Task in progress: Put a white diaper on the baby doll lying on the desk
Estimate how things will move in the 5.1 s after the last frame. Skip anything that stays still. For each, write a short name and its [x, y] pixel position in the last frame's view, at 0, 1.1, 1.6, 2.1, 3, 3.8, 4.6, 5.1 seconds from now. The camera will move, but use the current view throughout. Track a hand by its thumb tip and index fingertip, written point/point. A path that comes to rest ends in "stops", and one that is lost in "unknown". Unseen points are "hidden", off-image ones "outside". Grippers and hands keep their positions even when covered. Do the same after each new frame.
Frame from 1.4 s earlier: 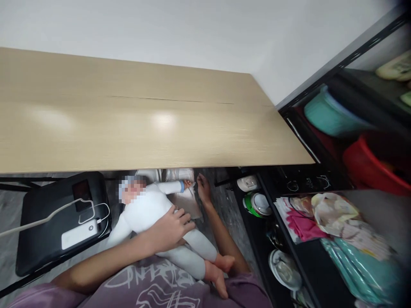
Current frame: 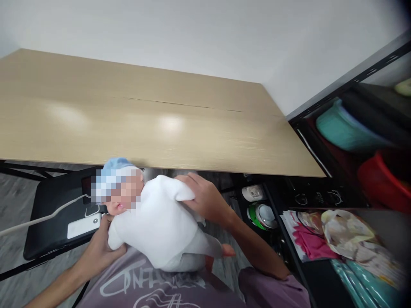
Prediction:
baby doll in white outfit: [161, 224] [170, 147] [167, 119] [167, 100] [166, 97] [165, 92] stops
white diaper: hidden hidden hidden hidden hidden [185, 200] [176, 189] [166, 181]
left hand: [125, 238]/[119, 221] [146, 137]/[135, 131] [147, 109]/[137, 106] [149, 94]/[138, 90] [142, 98]/[132, 88] [180, 199]/[177, 196] [170, 197]/[158, 178] [162, 177]/[155, 174]
right hand: [178, 193]/[172, 181] [194, 140]/[199, 136] [187, 114]/[192, 112] [184, 99]/[190, 97] [189, 104]/[197, 93] [199, 191]/[202, 189] [181, 190]/[179, 183] [181, 176]/[184, 174]

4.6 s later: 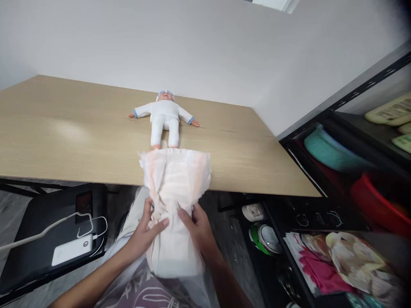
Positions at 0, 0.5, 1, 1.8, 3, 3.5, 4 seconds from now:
baby doll in white outfit: [165, 116] [165, 116] [165, 116] [166, 116] [169, 103] [166, 106] [163, 115]
white diaper: [173, 210] [164, 200] [162, 197] [162, 189] hidden [162, 140] [162, 140]
left hand: [167, 219]/[156, 197] [160, 197]/[153, 192] unknown
right hand: [178, 211]/[177, 203] [179, 196]/[181, 193] [154, 175]/[155, 160] [154, 176]/[155, 161] unknown

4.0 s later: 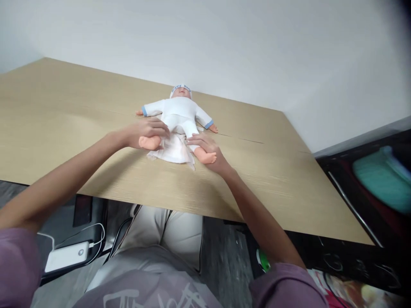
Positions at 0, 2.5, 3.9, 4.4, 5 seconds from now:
baby doll in white outfit: [178, 117] [176, 131] stops
white diaper: [172, 147] [177, 137] stops
left hand: [162, 148]/[172, 140] [171, 118]/[166, 121] [193, 140]/[195, 129] stops

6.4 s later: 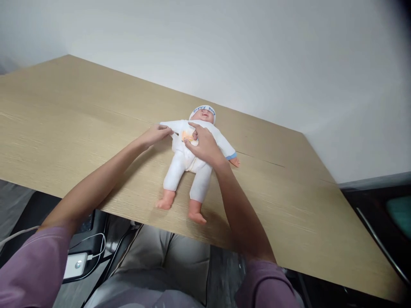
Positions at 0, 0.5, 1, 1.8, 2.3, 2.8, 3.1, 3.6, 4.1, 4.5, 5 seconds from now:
white diaper: [189, 150] [191, 152] [191, 152] [195, 154] stops
left hand: [174, 133]/[165, 138] [189, 129]/[185, 130] [190, 132]/[183, 131] [190, 169]/[182, 165] [190, 167]/[185, 165] [190, 167]/[182, 159] [190, 168]/[179, 154] [192, 166]/[187, 161] [192, 165]/[187, 159] [191, 164]/[185, 159] [194, 162]/[190, 156]
right hand: [186, 141]/[187, 124] [191, 134]/[188, 123] [196, 136]/[193, 123] [197, 173]/[197, 172] [194, 174]/[194, 169] [195, 173]/[200, 169] [199, 170]/[208, 169] [196, 172]/[199, 175] [199, 170]/[201, 174] [200, 170]/[202, 174] [201, 170]/[202, 170]

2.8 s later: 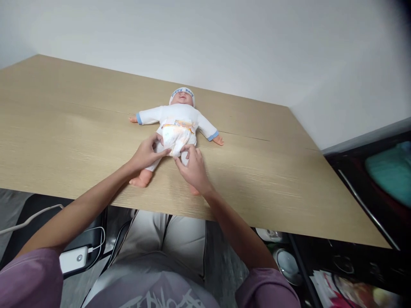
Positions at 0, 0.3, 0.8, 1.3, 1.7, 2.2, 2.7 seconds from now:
left hand: [171, 151]/[162, 145] [170, 151]/[159, 141] [171, 149]/[168, 146] [170, 147]/[167, 145] [169, 147]/[166, 145] [171, 144]/[170, 141] [153, 133]/[150, 128]
right hand: [176, 157]/[181, 152] [180, 153]/[189, 151] [177, 155]/[181, 158] [179, 153]/[183, 157] [180, 152]/[184, 156] [181, 152]/[183, 152] [202, 145]/[204, 138]

